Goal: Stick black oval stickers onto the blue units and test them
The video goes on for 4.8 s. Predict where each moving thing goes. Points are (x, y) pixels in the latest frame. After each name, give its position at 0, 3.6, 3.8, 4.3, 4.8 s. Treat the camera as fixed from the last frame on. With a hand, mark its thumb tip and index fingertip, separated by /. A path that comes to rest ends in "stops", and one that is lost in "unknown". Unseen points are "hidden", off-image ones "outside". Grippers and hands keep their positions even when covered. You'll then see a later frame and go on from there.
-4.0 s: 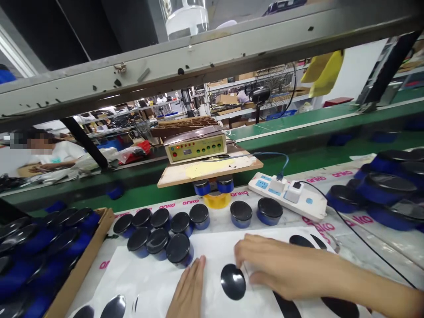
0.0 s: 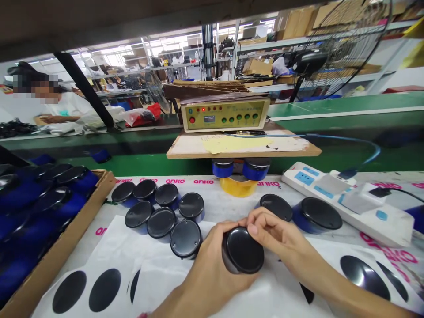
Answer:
blue unit with black top: (242, 252) (227, 208) stops
black oval sticker: (245, 249) (227, 204) stops
white sticker backing sheet: (265, 287) outside (238, 301) stops
left hand: (257, 274)/(241, 226) outside/(187, 286) (161, 314)/(188, 277) outside/(204, 284) (188, 251)/(169, 224)
right hand: (250, 224)/(261, 241) outside outside unknown

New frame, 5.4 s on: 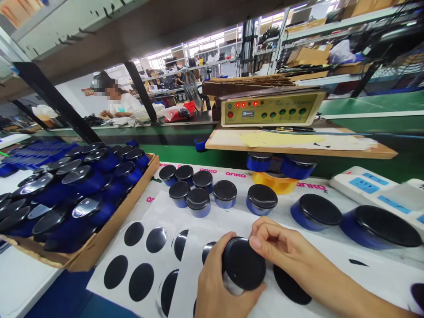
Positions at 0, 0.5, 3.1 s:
blue unit with black top: (242, 266) (244, 269) (258, 225)
blue unit with black top: (316, 212) (316, 212) (247, 274)
black oval sticker: (244, 262) (246, 266) (259, 221)
left hand: (246, 280)/(229, 233) (248, 276)/(232, 236) (236, 272)/(227, 232)
right hand: (250, 234)/(261, 252) (249, 238)/(261, 256) (317, 304)/(278, 235)

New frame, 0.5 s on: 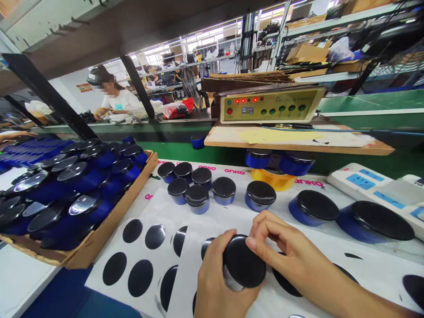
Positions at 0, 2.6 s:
blue unit with black top: (243, 264) (258, 221)
blue unit with black top: (313, 208) (246, 269)
black oval sticker: (245, 261) (258, 217)
left hand: (247, 271)/(231, 232) (235, 267)/(226, 228)
right hand: (248, 233)/(260, 251) (315, 296)/(277, 231)

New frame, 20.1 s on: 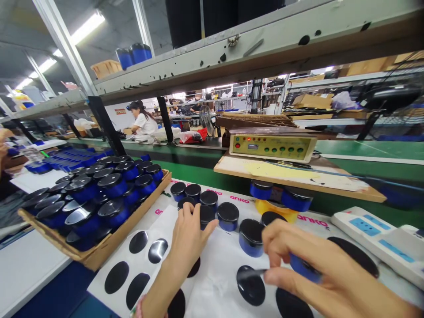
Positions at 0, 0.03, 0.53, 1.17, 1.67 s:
blue unit with black top: (228, 216) (228, 216) (233, 217) (236, 301) (237, 302)
black oval sticker: (252, 274) (251, 280) (276, 222) (235, 293) (236, 295)
left hand: (211, 219)/(199, 204) (211, 218)/(200, 205) (234, 227)/(231, 206) outside/(224, 266) (234, 316)/(225, 267)
right hand: (268, 266)/(274, 274) (268, 266)/(274, 274) (284, 202)/(290, 219) (241, 262)/(257, 286) (240, 266)/(253, 289)

